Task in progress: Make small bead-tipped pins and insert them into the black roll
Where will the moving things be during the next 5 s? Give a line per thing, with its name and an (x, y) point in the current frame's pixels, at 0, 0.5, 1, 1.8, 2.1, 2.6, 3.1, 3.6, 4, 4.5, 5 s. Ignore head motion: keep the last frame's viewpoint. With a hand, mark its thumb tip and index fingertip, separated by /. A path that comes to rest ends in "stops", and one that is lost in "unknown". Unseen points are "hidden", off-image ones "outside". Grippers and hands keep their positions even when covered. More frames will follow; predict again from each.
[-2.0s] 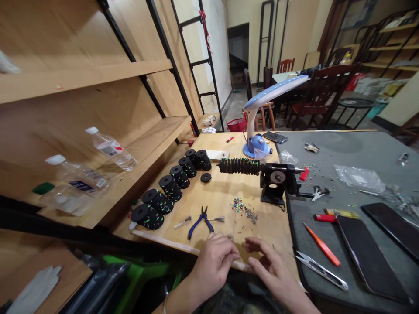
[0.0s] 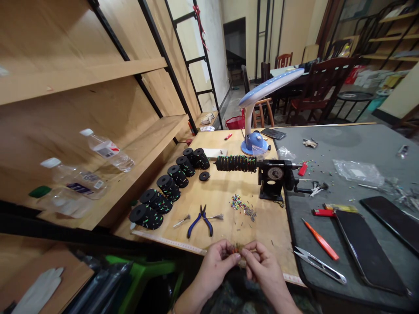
left hand: (243, 255)/(235, 256) (246, 257)/(239, 258) (247, 257)/(241, 258) (246, 253)/(238, 258) (246, 254)/(238, 259) (245, 251)/(239, 247) (249, 254)/(242, 255) (249, 256)/(241, 257) (250, 255)/(243, 256) (248, 251)/(240, 252) (249, 250)/(245, 251)
right hand: (242, 246)/(244, 256) (242, 246)/(243, 255) (244, 245)/(244, 253) (245, 248)/(245, 255) (245, 248)/(244, 255) (249, 246)/(248, 254) (251, 245)/(250, 252) (242, 250)/(242, 257) (243, 250)/(244, 256) (249, 245)/(249, 253) (250, 246)/(249, 252)

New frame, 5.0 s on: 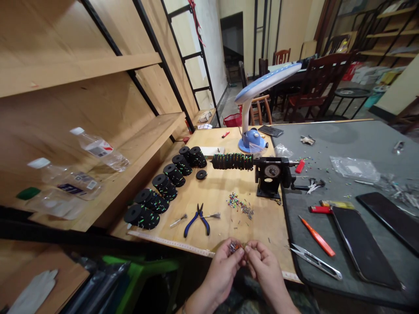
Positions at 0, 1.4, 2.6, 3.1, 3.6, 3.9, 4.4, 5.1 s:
brown-stemmed bundle of wire pins: (232, 249) (234, 249) (234, 245) (232, 241) (220, 240) (220, 243) (226, 248) (228, 250)
left hand: (246, 249)/(242, 250) (243, 246)/(240, 253) (244, 243)/(242, 250) (240, 239)/(238, 247) (229, 241)/(227, 248) (228, 243)/(227, 249) (231, 248)/(232, 255) (229, 252)/(232, 256)
right hand: (246, 244)/(246, 250) (244, 247)/(243, 253) (245, 246)/(247, 251) (248, 244)/(247, 242) (249, 252)/(247, 237) (250, 255)/(247, 240) (246, 264)/(243, 242) (246, 262)/(243, 241)

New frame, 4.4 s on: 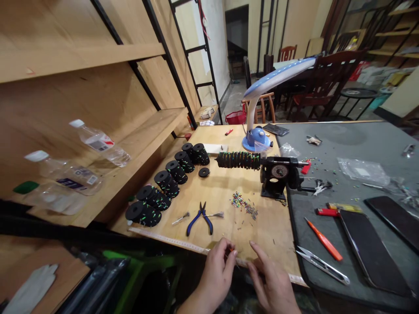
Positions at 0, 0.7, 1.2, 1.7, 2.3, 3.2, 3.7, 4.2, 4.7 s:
brown-stemmed bundle of wire pins: (230, 249) (232, 251) hidden hidden hidden (234, 258) (234, 256) (234, 255) (231, 246)
left hand: (236, 249)/(236, 256) (233, 253)/(236, 257) (233, 254)/(237, 257) (235, 258)/(242, 261) (238, 258)/(245, 261) (239, 259)/(242, 260) (243, 262)/(245, 259) (243, 257)/(246, 261) (239, 251)/(241, 245)
right hand: (251, 266)/(248, 243) (251, 264)/(248, 242) (249, 262)/(247, 242) (246, 257)/(242, 250) (245, 254)/(244, 258) (253, 245)/(254, 253) (253, 247)/(254, 255) (251, 248)/(251, 256) (245, 255)/(248, 263)

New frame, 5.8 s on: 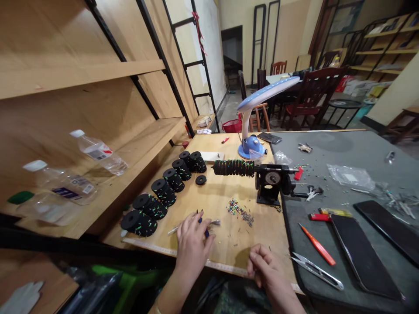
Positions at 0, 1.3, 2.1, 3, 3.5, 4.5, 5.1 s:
white-stemmed bundle of wire pins: (173, 230) (173, 230) (173, 230) (175, 227) (228, 278) (232, 277) (234, 276)
left hand: (211, 235)/(214, 226) (232, 248)/(233, 258) (225, 264)/(226, 273) (179, 227)/(182, 226) (231, 267)/(228, 273) (241, 269)/(236, 275) (239, 268)/(234, 274)
right hand: (251, 249)/(251, 259) (233, 254)/(234, 259) (226, 265)/(227, 272) (235, 252)/(236, 263) (238, 259)/(239, 269) (239, 262)/(238, 272) (241, 262)/(240, 274)

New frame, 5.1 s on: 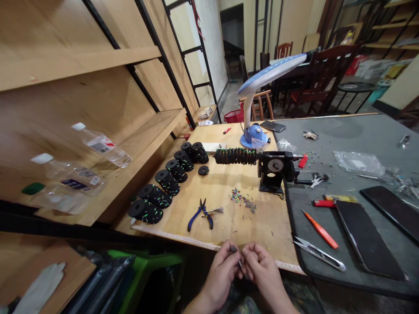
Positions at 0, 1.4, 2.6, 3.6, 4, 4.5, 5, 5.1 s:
left hand: (242, 251)/(238, 256) (246, 252)/(240, 257) (240, 248)/(237, 254) (243, 252)/(241, 259) (244, 257)/(245, 262) stops
right hand: (244, 245)/(243, 256) (244, 245)/(245, 254) (243, 249)/(248, 263) (243, 245)/(244, 255) (242, 246)/(247, 257) (248, 242)/(250, 254) stops

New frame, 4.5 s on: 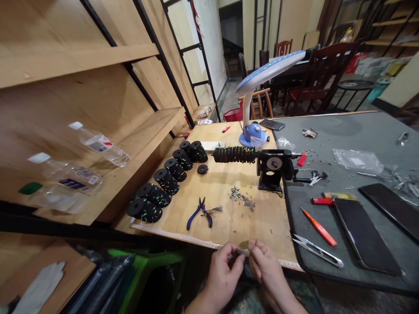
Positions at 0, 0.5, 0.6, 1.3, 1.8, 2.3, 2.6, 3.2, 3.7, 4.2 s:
white-stemmed bundle of wire pins: (234, 256) (234, 255) (233, 255) (227, 240) (209, 228) (225, 242) (224, 241) (225, 247) (234, 249) (236, 254)
left hand: (243, 254)/(243, 260) (243, 257)/(242, 261) (244, 256)/(242, 260) (233, 239)/(235, 241) (219, 228)/(222, 228) (239, 244)/(240, 241) (240, 239)/(238, 243) (238, 244)/(238, 248) (240, 242)/(236, 243) (243, 245)/(235, 250)
right hand: (247, 240)/(249, 252) (247, 239)/(249, 250) (246, 240)/(248, 251) (240, 254)/(245, 261) (247, 247)/(251, 256) (247, 244)/(250, 255) (245, 247)/(249, 256) (237, 248)/(239, 253) (248, 239)/(250, 248) (243, 240)/(244, 248)

